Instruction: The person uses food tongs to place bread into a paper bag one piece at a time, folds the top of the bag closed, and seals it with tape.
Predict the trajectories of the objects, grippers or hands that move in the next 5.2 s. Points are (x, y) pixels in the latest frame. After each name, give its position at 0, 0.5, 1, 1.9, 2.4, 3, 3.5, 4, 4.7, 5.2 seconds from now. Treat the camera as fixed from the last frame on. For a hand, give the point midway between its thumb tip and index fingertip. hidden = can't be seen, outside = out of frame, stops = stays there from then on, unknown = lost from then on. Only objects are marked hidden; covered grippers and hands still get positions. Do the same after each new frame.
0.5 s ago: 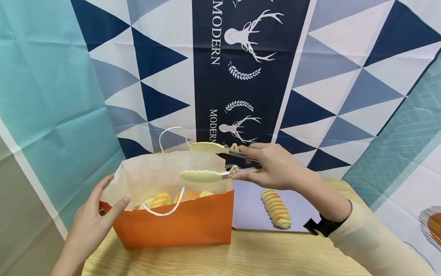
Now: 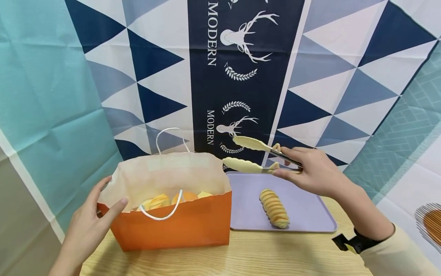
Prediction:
metal tongs with cream tips: (267, 159) (293, 180) (297, 203) (292, 211) (290, 210) (292, 201) (286, 180) (276, 160) (237, 154) (218, 166)
ridged golden bread roll: (274, 209) (274, 209) (274, 209) (274, 209) (272, 206) (272, 196) (264, 175) (249, 154) (210, 151) (193, 167)
right hand: (284, 160) (309, 182) (313, 208) (308, 220) (306, 218) (307, 210) (302, 188) (294, 170) (257, 157) (234, 166)

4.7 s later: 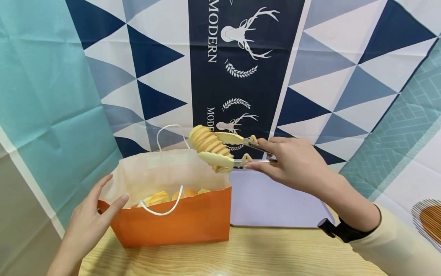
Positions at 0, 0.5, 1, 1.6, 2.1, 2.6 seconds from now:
metal tongs with cream tips: (238, 152) (219, 163) (216, 165) (216, 166) (221, 159) (266, 154)
ridged golden bread roll: (211, 149) (194, 164) (194, 168) (192, 174) (198, 183) (198, 183)
right hand: (258, 154) (234, 163) (231, 168) (230, 167) (236, 159) (284, 157)

